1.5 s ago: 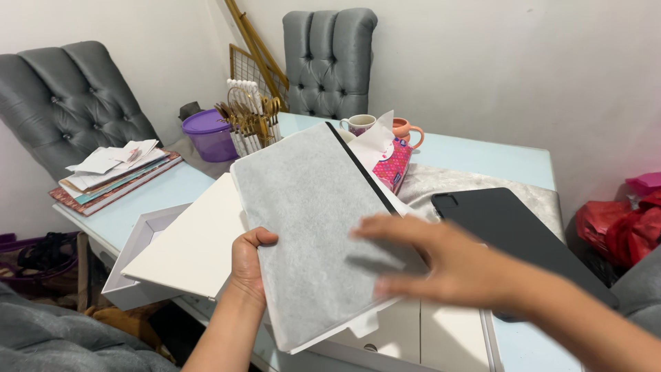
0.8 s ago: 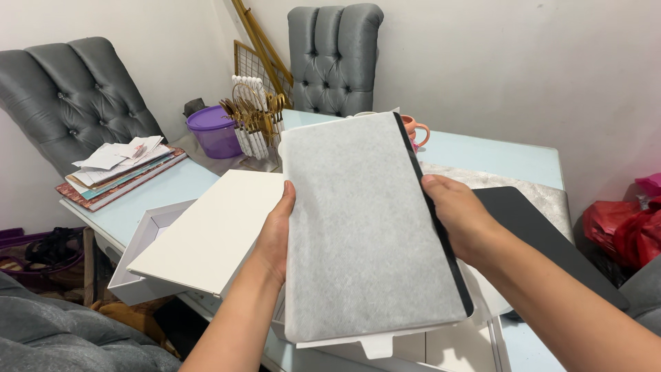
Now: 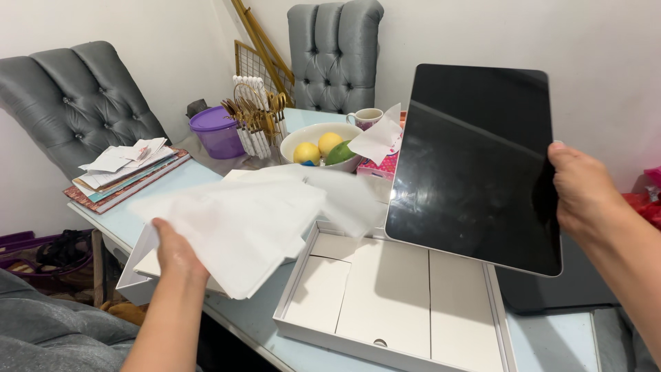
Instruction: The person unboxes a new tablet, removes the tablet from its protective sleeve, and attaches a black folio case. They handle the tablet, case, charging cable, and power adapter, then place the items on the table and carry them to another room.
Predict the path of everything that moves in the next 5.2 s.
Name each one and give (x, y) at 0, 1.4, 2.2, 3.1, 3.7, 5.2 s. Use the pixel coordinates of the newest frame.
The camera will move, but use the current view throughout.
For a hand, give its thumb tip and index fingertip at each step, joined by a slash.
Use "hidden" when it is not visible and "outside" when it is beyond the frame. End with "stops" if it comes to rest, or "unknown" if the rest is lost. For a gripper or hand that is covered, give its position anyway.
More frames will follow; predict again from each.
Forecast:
tablet with black screen and bronze back: (475, 165) (475, 189) (474, 188) (435, 205) (344, 196) (230, 225)
white translucent protective sleeve: (248, 222) (240, 230) (263, 166) (175, 187) stops
left hand: (157, 219)/(192, 199) (329, 266)/(343, 219) (224, 159)/(220, 162) (362, 189)/(380, 200) (350, 201)/(364, 216) (273, 207)/(294, 231)
right hand: (555, 142)/(529, 146) (554, 165)/(531, 167) (556, 164)/(529, 165) (503, 165)/(479, 172) (389, 198)/(362, 166) (380, 281)/(357, 268)

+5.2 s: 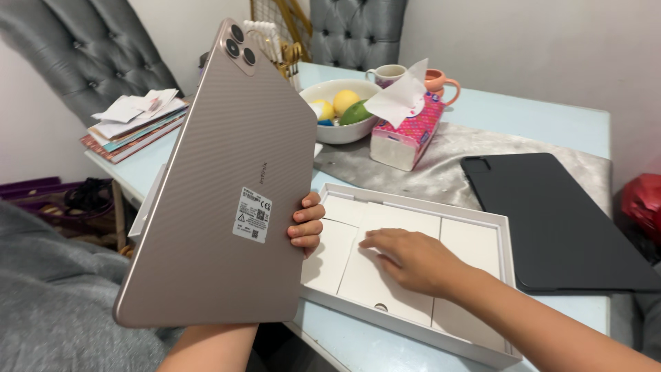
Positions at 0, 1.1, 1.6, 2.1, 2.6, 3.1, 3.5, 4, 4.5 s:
tablet with black screen and bronze back: (236, 191) (238, 212) (243, 209) (242, 214) (248, 203) (248, 203) (249, 204) (245, 209) (241, 208)
white cardboard accessory compartment with flap: (393, 263) (393, 263) (393, 263) (393, 263) (374, 244) (373, 227) (388, 196) (381, 193) (373, 214)
left hand: (281, 176)/(301, 203) (266, 197)/(291, 223) (269, 197)/(294, 223) (287, 199)/(300, 222) (285, 197)/(301, 221) (275, 190)/(300, 218) (270, 188)/(299, 216) (269, 195)/(296, 220) (268, 193)/(293, 217)
right hand: (384, 261)/(362, 245) (454, 268)/(432, 238) (423, 270)/(407, 243) (376, 277)/(360, 240) (370, 288)/(341, 235) (381, 240)/(358, 205) (401, 127)/(388, 121) (382, 104)/(383, 102) (379, 160)/(367, 140)

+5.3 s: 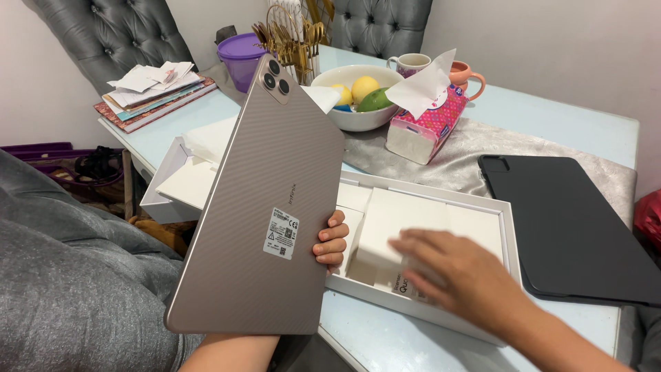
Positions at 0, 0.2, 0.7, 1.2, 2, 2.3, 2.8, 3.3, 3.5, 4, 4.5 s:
tablet with black screen and bronze back: (266, 207) (251, 204) (215, 222) (218, 219) (219, 223) (199, 231) (189, 231) (179, 239) (166, 243) (201, 226) (217, 212)
white cardboard accessory compartment with flap: (401, 243) (402, 221) (401, 190) (392, 210) stops
small white cardboard insert: (351, 222) (351, 222) (351, 222) (351, 222) (351, 222) (351, 222) (287, 235) (295, 228) (303, 222) (318, 224) (334, 222)
left hand: (294, 194)/(324, 223) (278, 194)/(303, 223) (240, 196)/(274, 226) (245, 194)/(278, 223) (242, 204)/(275, 232) (233, 212)/(259, 239) (222, 215)/(248, 240) (214, 213)/(245, 238) (208, 212)/(239, 237) (228, 203)/(260, 232) (263, 191)/(288, 217)
right hand: (408, 277)/(392, 242) (431, 200)/(419, 160) (434, 85)/(427, 85) (368, 225)/(352, 232) (355, 273)/(327, 254) (330, 274)/(304, 227) (300, 213)/(304, 189) (325, 194)/(325, 200) (346, 191)/(341, 196) (375, 202)/(362, 198) (456, 259)/(440, 247)

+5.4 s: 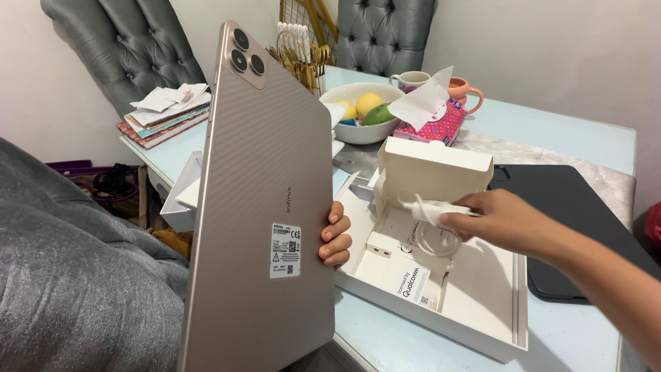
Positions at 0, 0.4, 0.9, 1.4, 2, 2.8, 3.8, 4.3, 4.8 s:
tablet with black screen and bronze back: (263, 212) (265, 192) (335, 133) (337, 117) (386, 196) (380, 224) (375, 231) (405, 281) (405, 281)
black folio case: (573, 222) (573, 222) (573, 222) (573, 222) (573, 222) (575, 245) (632, 60) (443, 99) (376, 148)
white power adapter with cable: (436, 219) (562, 205) (587, 129) (560, 66) (506, 270) (495, 257) stops
left hand: (295, 196)/(319, 211) (288, 189)/(310, 204) (261, 122)/(283, 160) (248, 110)/(269, 153) (322, 155)/(332, 185) (326, 184)/(332, 211) (328, 217)/(309, 204) (413, 87)/(445, 93) (326, 164)/(342, 160)
right hand: (444, 219)/(451, 217) (578, 200)/(556, 208) (604, 128)/(571, 141) (557, 74)/(513, 93) (476, 247)/(490, 238) (621, 261)/(647, 290) outside (499, 161)/(488, 135) (461, 191)/(460, 149)

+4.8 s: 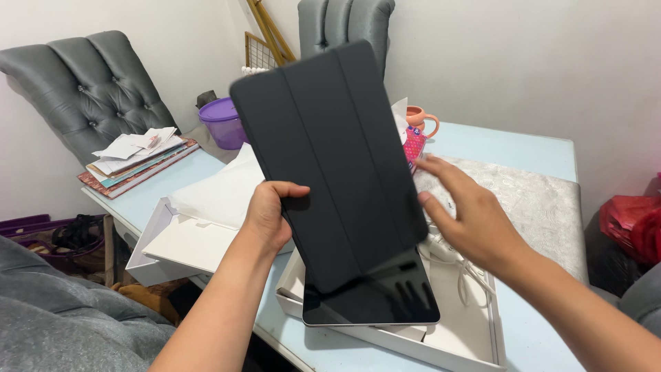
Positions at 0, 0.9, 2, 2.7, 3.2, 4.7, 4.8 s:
tablet with black screen and bronze back: (372, 289) (372, 289) (372, 289) (372, 289) (372, 289) (387, 245) (389, 241)
black folio case: (330, 167) (386, 133) (368, 173) (358, 155) (317, 184) hidden hidden
left hand: (302, 188)/(316, 183) (342, 144)/(296, 128) (350, 144)/(377, 153) (192, 143)/(232, 139) unknown
right hand: (419, 199)/(414, 163) (430, 153)/(431, 154) (396, 178)/(375, 141) (497, 135)/(473, 124) (415, 172)/(396, 164) (417, 205)/(419, 212) (419, 200)/(418, 208)

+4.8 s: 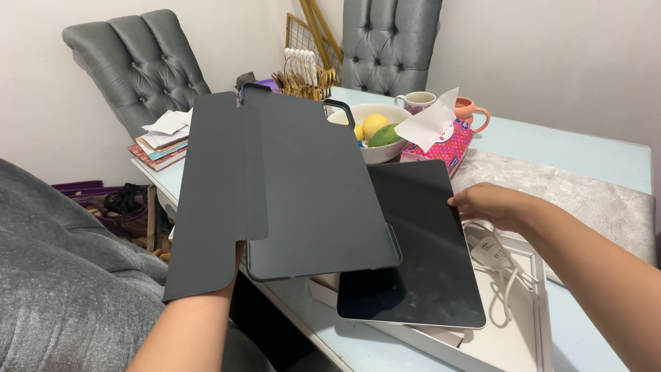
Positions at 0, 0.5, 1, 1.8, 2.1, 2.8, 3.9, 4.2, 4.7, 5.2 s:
tablet with black screen and bronze back: (421, 244) (464, 224) (599, 178) (508, 200) (479, 217) (476, 218) (484, 219) (480, 222) (472, 228) (459, 220)
black folio case: hidden hidden hidden hidden hidden hidden (362, 212) (359, 211) (353, 207) (348, 190)
right hand: (452, 202)/(450, 209) (491, 156)/(484, 158) (528, 169)/(507, 179) (534, 158)/(516, 171) (530, 161)/(516, 176) (527, 171)/(526, 166) (515, 159)/(507, 184) (546, 149)/(512, 170) (530, 272)/(496, 249) (497, 282)/(483, 256)

